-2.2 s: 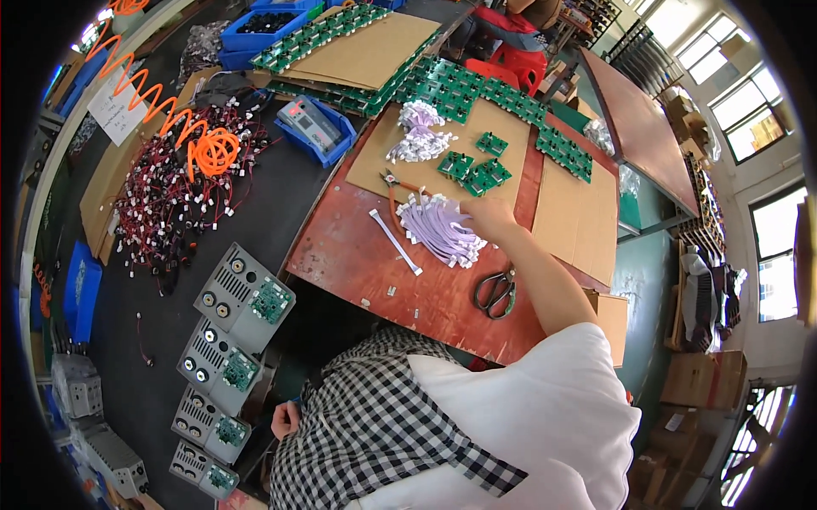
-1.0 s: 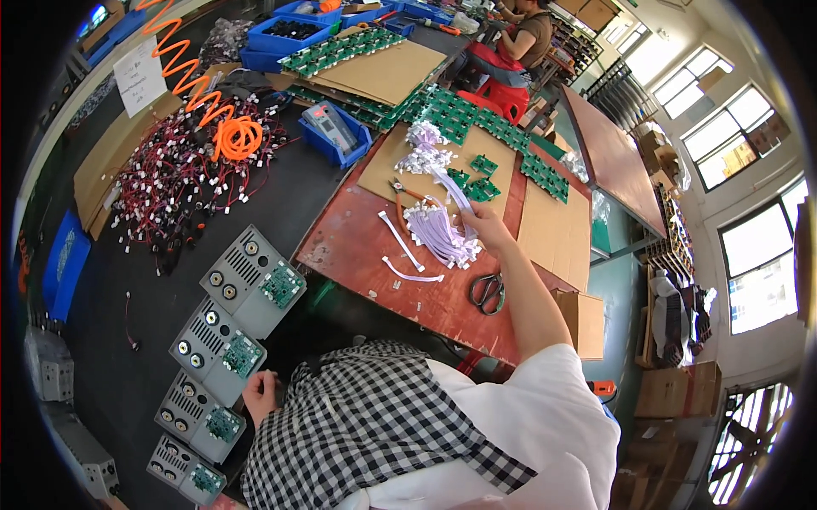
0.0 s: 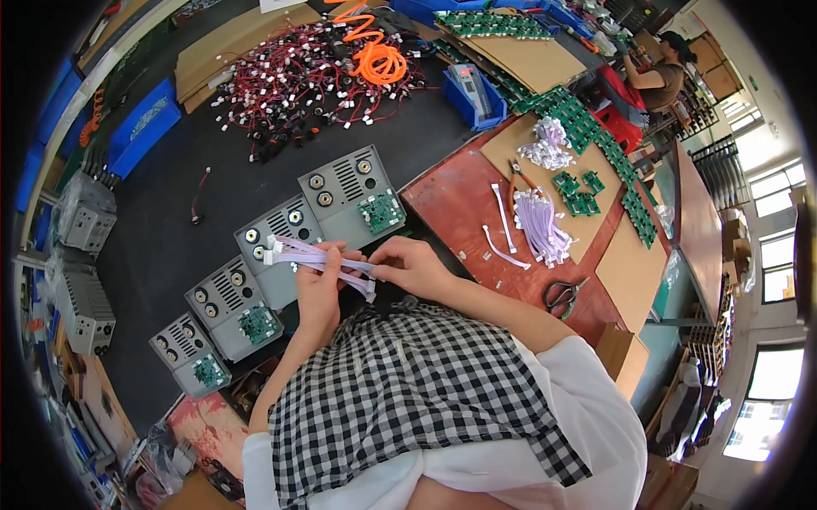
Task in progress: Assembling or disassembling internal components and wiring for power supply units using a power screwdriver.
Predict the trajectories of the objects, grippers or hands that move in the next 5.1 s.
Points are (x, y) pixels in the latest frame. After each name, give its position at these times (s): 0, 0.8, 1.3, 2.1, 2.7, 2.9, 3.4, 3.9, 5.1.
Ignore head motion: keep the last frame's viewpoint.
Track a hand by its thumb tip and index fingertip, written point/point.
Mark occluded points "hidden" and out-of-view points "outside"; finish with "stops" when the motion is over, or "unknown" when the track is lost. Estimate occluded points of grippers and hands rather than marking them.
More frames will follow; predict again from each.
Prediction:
bunch of lilac ribbon cables: (319, 260) (324, 280) (301, 292) (289, 297) (285, 300) (285, 300) (301, 306) (303, 323) (293, 310)
lilac ribbon cable: hidden (424, 207) (436, 169) (419, 213) (396, 217) (406, 212) (403, 190) (411, 197) (411, 197)
left hand: (334, 248)/(345, 244) (311, 260)/(329, 262) (292, 278)/(305, 274) (278, 285)/(290, 276) (274, 287)/(288, 278) (275, 288)/(288, 279) (292, 295)/(303, 285) (305, 313)/(313, 304) (293, 299)/(312, 292)
right hand: (376, 274)/(375, 264) (404, 239)/(404, 241) (410, 201)/(407, 193) (406, 203)/(413, 202) (405, 203)/(412, 196) (405, 204)/(413, 199) (399, 206)/(406, 196) (378, 271)/(376, 265) (345, 245)/(357, 242)

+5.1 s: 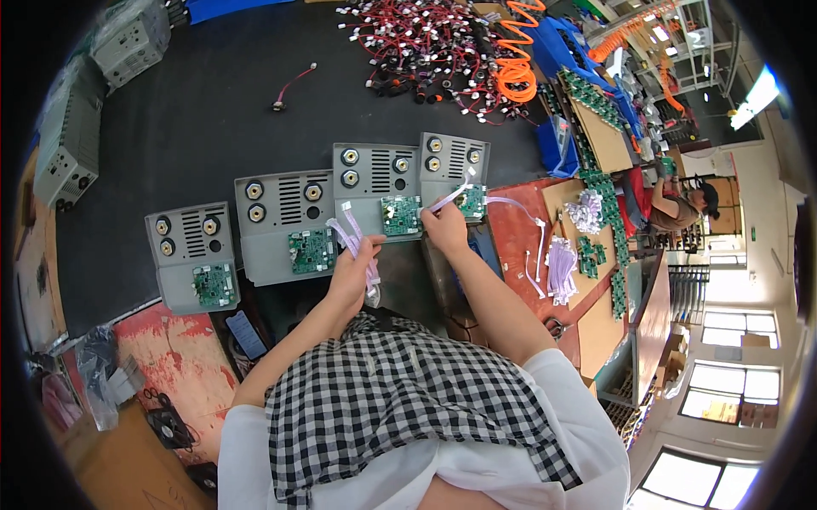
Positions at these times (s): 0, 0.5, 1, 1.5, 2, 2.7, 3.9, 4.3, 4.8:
bunch of lilac ribbon cables: (356, 250) (367, 237) (337, 268) (336, 295) (284, 290) (282, 279) (256, 291) (229, 295) (211, 308)
lilac ribbon cable: hidden hidden hidden hidden (384, 244) (393, 222) (378, 239) stops
left hand: (368, 239)/(382, 240) (379, 234)/(396, 234) (358, 268)/(367, 254) (354, 299)/(356, 286) (296, 279)/(312, 270) (285, 267)/(306, 261) (253, 272)/(281, 259) (239, 302)/(258, 285) (215, 287)/(230, 291)
right hand: (426, 211)/(433, 214) (427, 204)/(434, 200) (384, 285)/(380, 274) (369, 283)/(369, 275) (350, 242)/(357, 248) (354, 240)/(362, 242) (341, 281)/(347, 265) (282, 304)/(285, 293) (254, 264)/(265, 264)

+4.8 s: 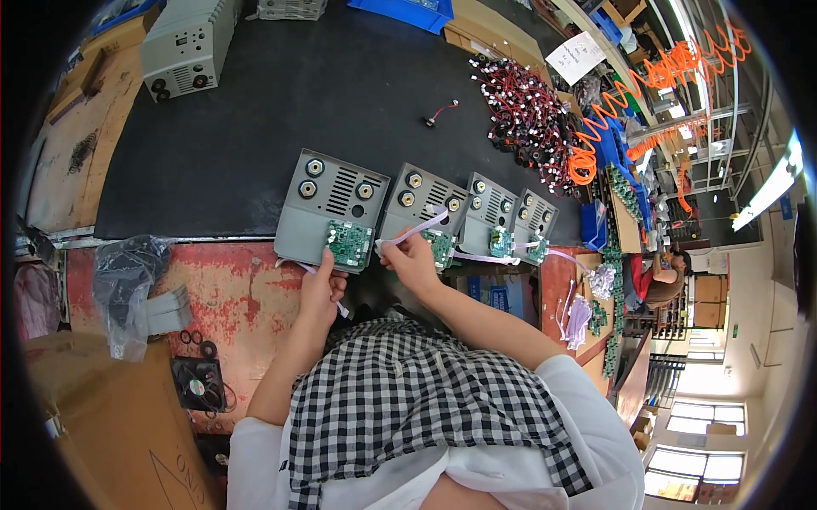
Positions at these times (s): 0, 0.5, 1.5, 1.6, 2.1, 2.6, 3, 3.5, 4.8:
gray front panel with circuit board: (424, 212) (424, 212) (424, 212) (417, 214) (456, 193) (418, 209) (416, 206) (425, 208) (425, 208)
gray front panel with circuit board: (331, 210) (328, 204) (326, 243) (299, 258) (360, 191) (340, 196) (335, 197) (338, 204) (338, 204)
bunch of lilac ribbon cables: (310, 272) (305, 286) (291, 339) (249, 333) (398, 193) (349, 231) (351, 235) (387, 244) (506, 256)
lilac ribbon cable: (526, 245) (526, 245) (526, 245) (526, 245) (526, 245) (526, 245) (526, 245) (526, 245) (493, 282)
lilac ribbon cable: (484, 258) (484, 258) (484, 258) (484, 258) (457, 277) (426, 284) (429, 284) (433, 266) (433, 266)
lilac ribbon cable: (415, 229) (423, 209) (405, 269) (373, 292) (383, 270) (363, 263) (362, 264) (372, 263) (372, 263)
left hand: (327, 252)/(338, 262) (363, 247)/(366, 246) (331, 294)/(305, 278) (306, 291)/(273, 275) (396, 210)/(390, 181) (346, 237)/(348, 230) (345, 230)/(342, 226) (394, 232)/(395, 214) (498, 250)/(502, 240)
right hand: (385, 243)/(390, 247) (389, 222)/(394, 221) (417, 284)/(413, 251) (415, 274)/(407, 249) (492, 208)/(483, 192) (454, 216)/(444, 202) (440, 224)/(459, 200) (485, 260)/(490, 227) (512, 233)/(504, 219)

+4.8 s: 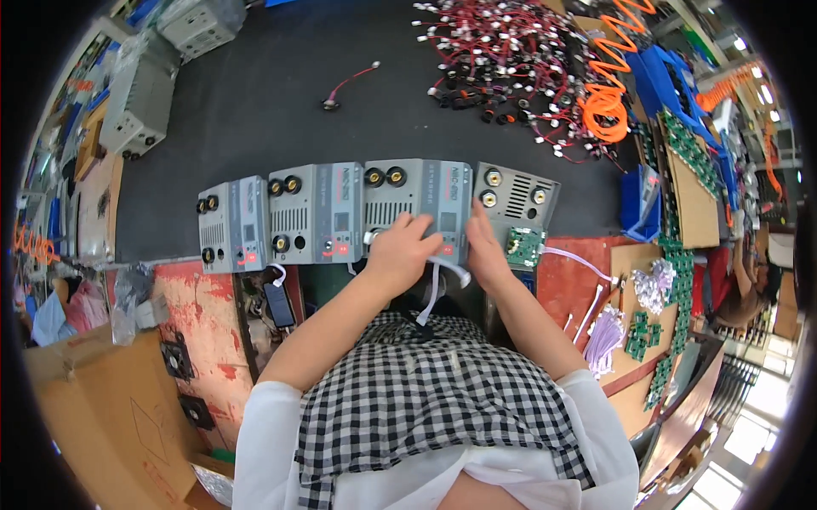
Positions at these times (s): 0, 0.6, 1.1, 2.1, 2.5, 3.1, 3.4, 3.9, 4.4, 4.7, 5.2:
gray front panel with circuit board: (513, 214) (539, 208) (510, 208) stops
bunch of lilac ribbon cables: (440, 263) (455, 251) (451, 252) (461, 258) (537, 279) hidden hidden hidden hidden hidden hidden
lilac ribbon cable: (577, 259) (540, 260) (517, 261) stops
lilac ribbon cable: (431, 296) (429, 280) (428, 270) stops
black knob with orange cap: hidden hidden hidden hidden hidden hidden hidden hidden hidden (468, 118) (341, 276)
left hand: (429, 255)/(432, 241) (437, 240)/(437, 236) (443, 241)/(438, 236) (449, 260)/(460, 234) (470, 310)/(489, 295) outside (469, 349)/(506, 326) (317, 284)/(313, 266) (325, 280)/(321, 262) (320, 264)/(330, 253) (323, 237)/(363, 235)
right hand: (463, 227)/(467, 204) (554, 260)/(551, 227) (543, 218)/(539, 213) (501, 243)/(514, 231) (555, 317)/(557, 316) (571, 202)/(580, 191) (495, 135)/(511, 111) (487, 134)/(509, 111) (476, 131)/(474, 115) (461, 130)/(462, 116) (362, 283)/(348, 260)

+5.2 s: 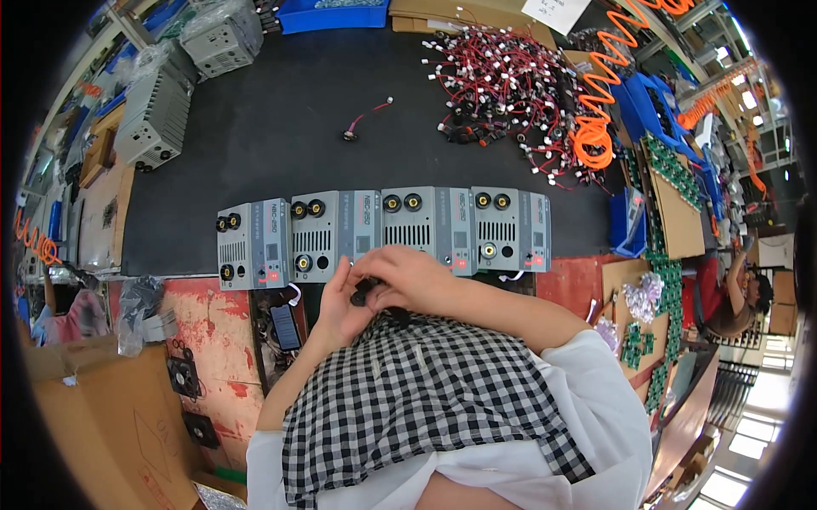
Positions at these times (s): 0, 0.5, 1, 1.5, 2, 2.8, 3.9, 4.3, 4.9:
black knob with orange cap: hidden hidden hidden hidden hidden (419, 270) (449, 258) stops
black knob with orange cap: hidden hidden hidden hidden hidden (411, 287) (428, 292) (427, 290) (388, 299)
black knob with orange cap: (361, 293) (412, 287) hidden hidden hidden (406, 274) (421, 283) (421, 280) (373, 293)
left hand: (343, 258)/(379, 257) (423, 257)/(443, 264) (515, 227)/(505, 228) (510, 234)/(501, 227) (513, 230)/(503, 225) (397, 240)/(433, 253) (414, 263)/(435, 273) (414, 261)/(436, 271) (354, 274)/(388, 280)
right hand: (381, 299)/(370, 278) (455, 289)/(458, 276) (527, 268)/(535, 253) (519, 262)/(525, 256) (518, 263)/(523, 255) (427, 284)/(417, 266) (449, 266)/(453, 257) (451, 263)/(452, 253) (385, 311)/(393, 288)

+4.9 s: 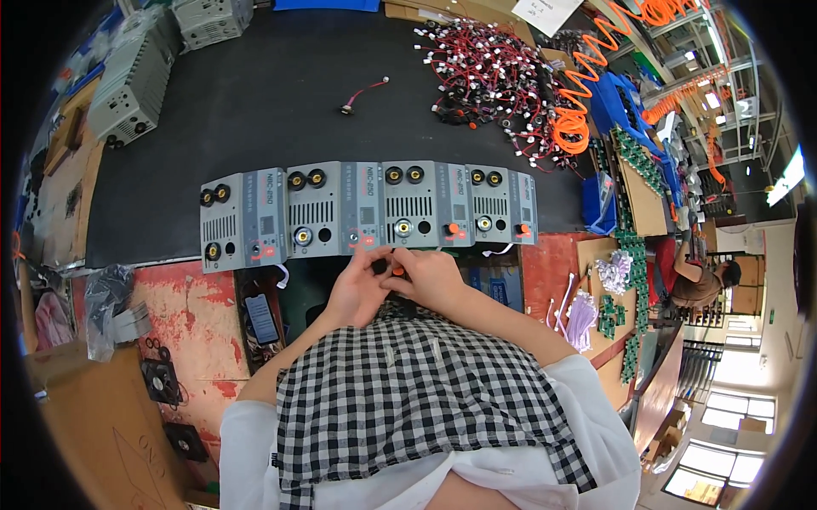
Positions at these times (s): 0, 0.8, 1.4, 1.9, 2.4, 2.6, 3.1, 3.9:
black knob with orange cap: (397, 270) (360, 234) (358, 231) (352, 237) stops
black knob with orange cap: (379, 265) (339, 267) (338, 266) (319, 274) (297, 284) (277, 266) (273, 241) (272, 245)
left hand: (358, 246)/(394, 252) (327, 245)/(348, 244) (329, 244)/(350, 244) (300, 268)/(337, 265) (270, 292)/(296, 277) (249, 287)/(268, 275) (247, 258)/(263, 251) (249, 259)/(263, 250)
right hand: (390, 284)/(397, 261) (359, 243)/(365, 231) (361, 242)/(363, 229) (337, 295)/(325, 282) (300, 291)/(289, 282) (278, 275)/(274, 264) (269, 251)/(275, 239) (270, 256)/(277, 243)

